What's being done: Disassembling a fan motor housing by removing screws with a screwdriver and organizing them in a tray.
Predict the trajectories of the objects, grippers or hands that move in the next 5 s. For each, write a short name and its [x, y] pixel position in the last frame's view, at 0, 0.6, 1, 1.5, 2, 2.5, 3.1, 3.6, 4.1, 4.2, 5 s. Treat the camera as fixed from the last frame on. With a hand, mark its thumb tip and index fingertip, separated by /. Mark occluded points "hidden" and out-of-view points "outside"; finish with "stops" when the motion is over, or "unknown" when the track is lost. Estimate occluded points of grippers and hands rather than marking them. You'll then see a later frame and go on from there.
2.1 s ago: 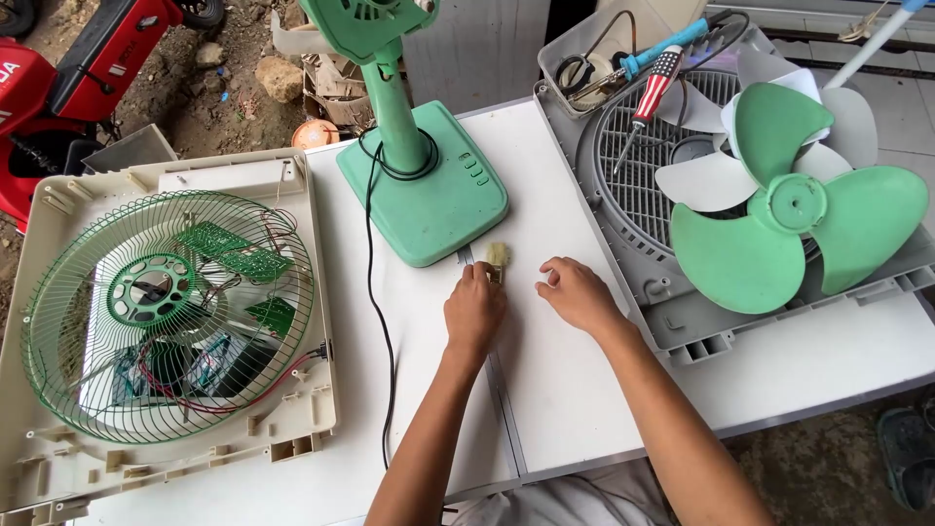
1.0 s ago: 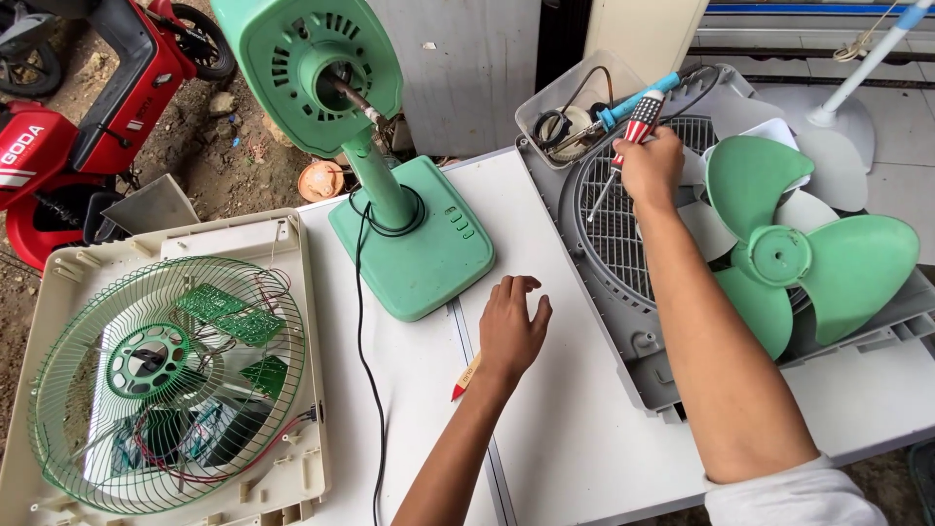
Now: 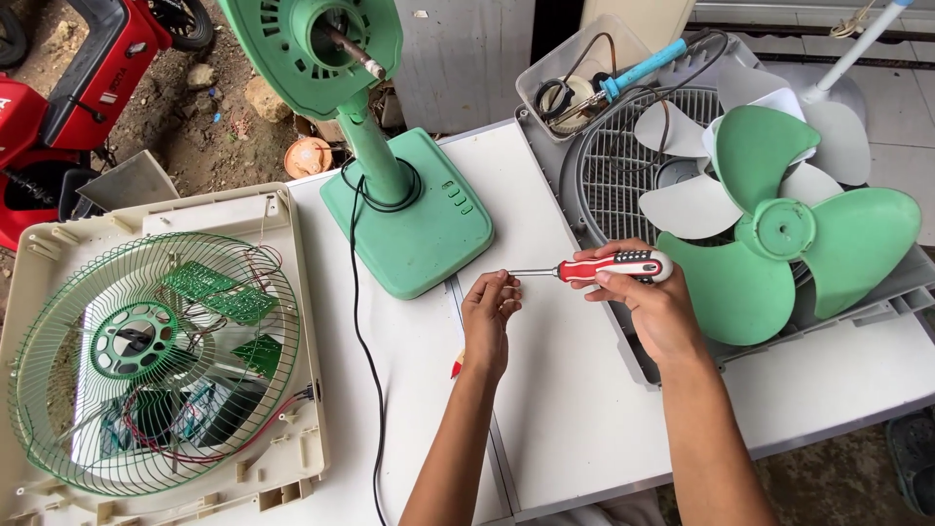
flag-patterned screwdriver: [592, 270] [559, 261] [800, 189] [880, 171] [889, 173] [815, 191] [751, 203] [754, 211] [747, 214] [749, 213] [733, 212]
small white screw tray: [771, 105] [771, 105] [771, 105] [757, 116] [713, 114] [628, 185] [630, 193] [633, 201] stops
left hand: [501, 271]/[514, 278] [457, 261]/[474, 264] [683, 186]/[674, 128] [746, 191]/[732, 90] [724, 158]/[688, 80] [620, 229]/[591, 163] [630, 240]/[614, 231] [623, 212]/[631, 206] [604, 208]/[616, 213] [598, 207]/[614, 206] [611, 214]/[625, 214]
right hand: [597, 274]/[598, 258] [595, 251]/[605, 244] [855, 215]/[864, 214] outside outside [870, 211]/[883, 219] [797, 207]/[831, 207] [789, 206]/[831, 203] [783, 210]/[818, 207] [782, 209]/[819, 206] [761, 205]/[799, 199]

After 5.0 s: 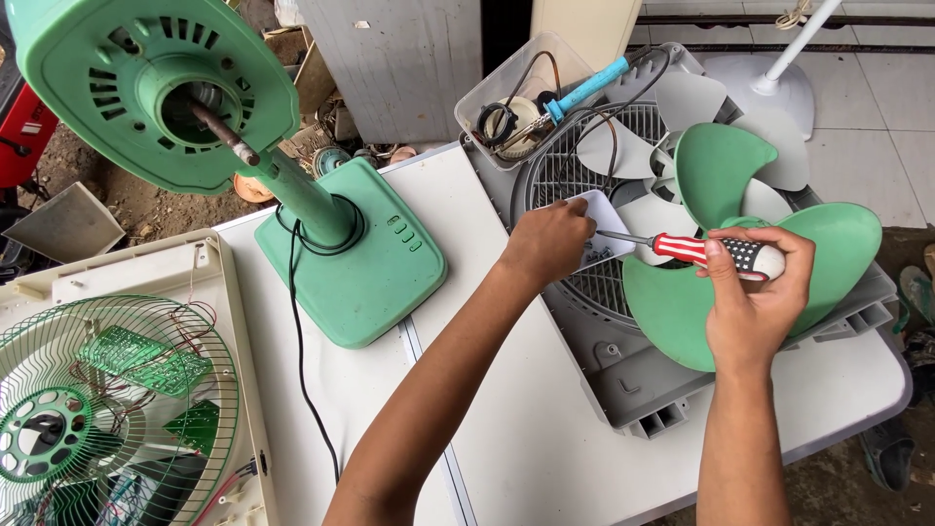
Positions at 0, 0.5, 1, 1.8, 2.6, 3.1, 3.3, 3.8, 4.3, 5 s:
flag-patterned screwdriver: [687, 250] [689, 252] [693, 261] [700, 265] [700, 273] [681, 273] [680, 273] [691, 276] [703, 277] [700, 276]
small white screw tray: [595, 231] [586, 238] [576, 240] [587, 237] [588, 238] [581, 228] [580, 229] [581, 238] [589, 246] [588, 247]
left hand: [568, 241]/[582, 239] [544, 244]/[538, 206] [534, 207]/[553, 193] [548, 219]/[566, 175] [545, 253]/[551, 268] [538, 248]/[546, 259] [537, 246]/[553, 256] [567, 261]/[565, 263] [556, 251]/[567, 244] [541, 244]/[525, 262]
right hand: [715, 241]/[752, 234] [718, 245]/[755, 238] [728, 259]/[771, 253] [747, 260]/[786, 266] [754, 275]/[789, 274] [729, 267]/[762, 269] [727, 266]/[762, 270] [740, 268]/[771, 272] [756, 271]/[788, 274] [750, 270]/[787, 272]

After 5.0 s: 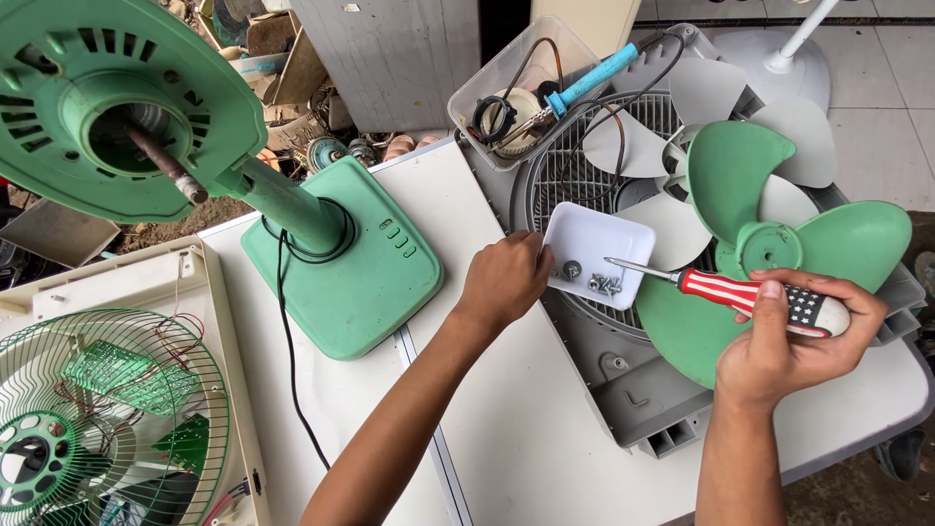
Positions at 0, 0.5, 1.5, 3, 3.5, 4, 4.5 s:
flag-patterned screwdriver: [719, 289] [715, 290] [696, 286] [689, 271] [679, 302] [672, 289] [669, 293]
left hand: [545, 249]/[528, 267] [543, 243]/[527, 254] [548, 250]/[531, 261] [547, 258]/[529, 267] [549, 260]/[533, 268] [548, 260]/[530, 269] [558, 269]/[530, 275]
right hand: [775, 285]/[817, 287] [772, 285]/[810, 287] [729, 277]/[770, 287] [728, 261]/[771, 266] [693, 281]/[723, 285] [701, 271]/[739, 274] [692, 280]/[728, 285]

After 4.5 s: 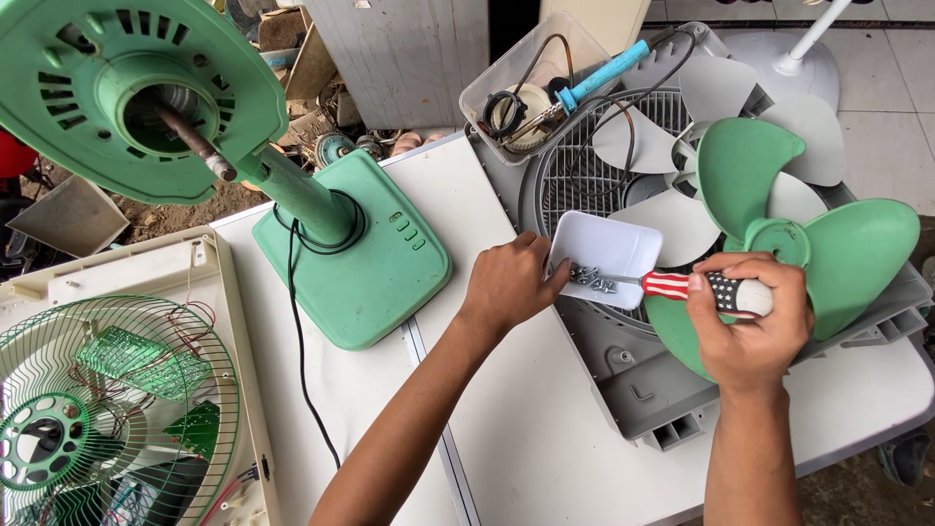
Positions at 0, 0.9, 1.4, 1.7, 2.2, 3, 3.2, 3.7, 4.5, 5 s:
flag-patterned screwdriver: [675, 286] [658, 272] [665, 275] [665, 273] [663, 271] [666, 268] [665, 266] [670, 254] [673, 251] [690, 248]
small white screw tray: [603, 259] [595, 271] [599, 296] [597, 297] [598, 295] [587, 288] [589, 286] [603, 268] [603, 262] [608, 245]
small metal screw: hidden hidden hidden hidden hidden [573, 258] [573, 256] [587, 234] [582, 227] [589, 212]
left hand: [565, 263]/[536, 269] [548, 274]/[551, 268] [551, 280]/[549, 279] [543, 288]/[547, 287] [547, 278]/[549, 287] [548, 245]/[534, 261] [538, 241]/[526, 256] [564, 175]/[558, 211] [570, 230]/[559, 233] [594, 221]/[587, 210]
right hand: [698, 273]/[734, 278] [698, 255]/[727, 257] [704, 256]/[733, 259] [703, 257]/[733, 259] [704, 257]/[732, 259] [706, 253]/[733, 256] [704, 252]/[734, 256] [701, 246]/[735, 250] [700, 243]/[736, 253] [734, 247]/[767, 252]

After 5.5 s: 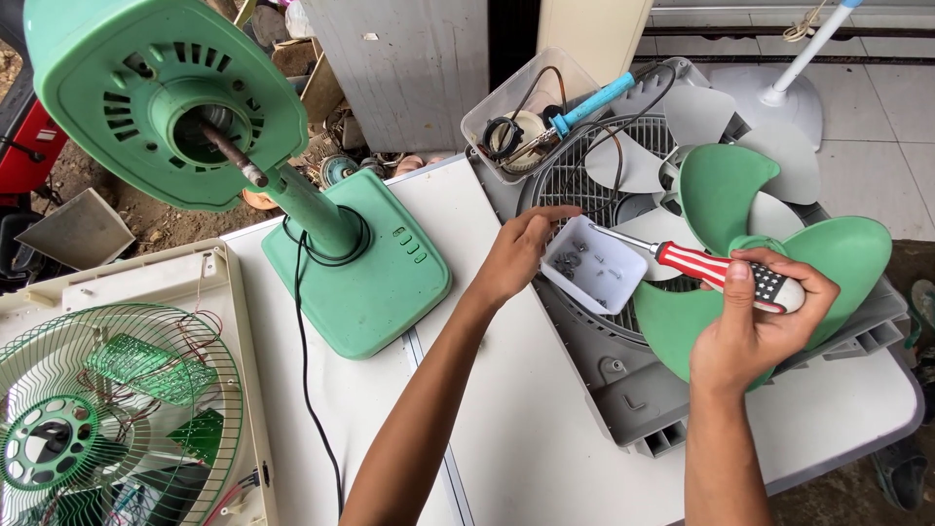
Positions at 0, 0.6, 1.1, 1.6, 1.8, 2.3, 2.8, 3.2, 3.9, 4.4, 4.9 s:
flag-patterned screwdriver: [694, 264] [616, 294] [547, 351] [520, 366] [511, 366] [489, 355] [504, 332] [498, 328] [500, 330] [523, 299] [499, 217]
small white screw tray: [593, 264] [582, 281] stops
small metal screw: [590, 224] [498, 266] [427, 317] [402, 332] [397, 332] [389, 335] [399, 336] [391, 332] [387, 324] [403, 272] [352, 165]
left hand: [544, 211]/[579, 214] [475, 256]/[481, 268] [424, 304]/[439, 289] [409, 326]/[415, 304] [407, 327]/[410, 305] [397, 328]/[399, 310] [400, 332]/[405, 319] [375, 315]/[396, 301] [387, 320]/[395, 306] [258, 266]/[242, 249] [299, 155]/[120, 129]
right hand: [747, 263]/[776, 271] [674, 290]/[702, 294] [604, 349]/[633, 346] [571, 369]/[609, 361] [559, 368]/[597, 361] [523, 374]/[552, 351] [534, 326]/[562, 305] [532, 320]/[555, 299] [542, 324]/[561, 309] [566, 301]/[591, 290] [544, 229]/[578, 220]

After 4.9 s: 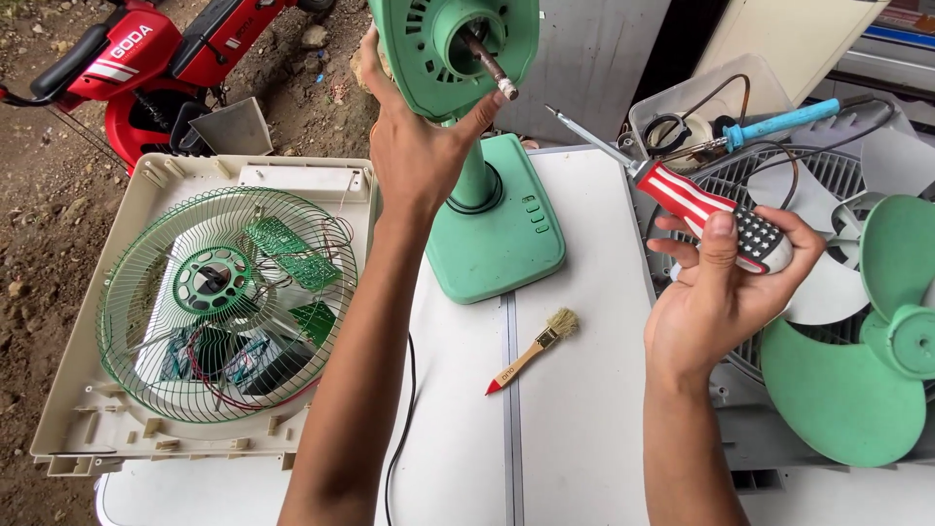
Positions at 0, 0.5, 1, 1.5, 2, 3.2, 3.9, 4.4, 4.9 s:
flag-patterned screwdriver: [676, 194] [655, 156] [635, 137] [613, 120] [606, 115] [603, 110] [601, 100] [604, 89] [601, 93]
small metal screw: [551, 110] [525, 63] [514, 23] [511, 8] [509, 5] [507, 2] outside stops
left hand: [500, 91]/[369, 31] [472, 84]/[362, 18] [472, 78]/[368, 14] stops
right hand: [726, 216]/[761, 219] [705, 179]/[747, 182] [663, 175]/[726, 172] [622, 166]/[695, 160] [606, 162]/[686, 158] [625, 194]/[675, 143] [630, 182]/[672, 127] [650, 149]/[679, 109] [628, 160]/[677, 116]

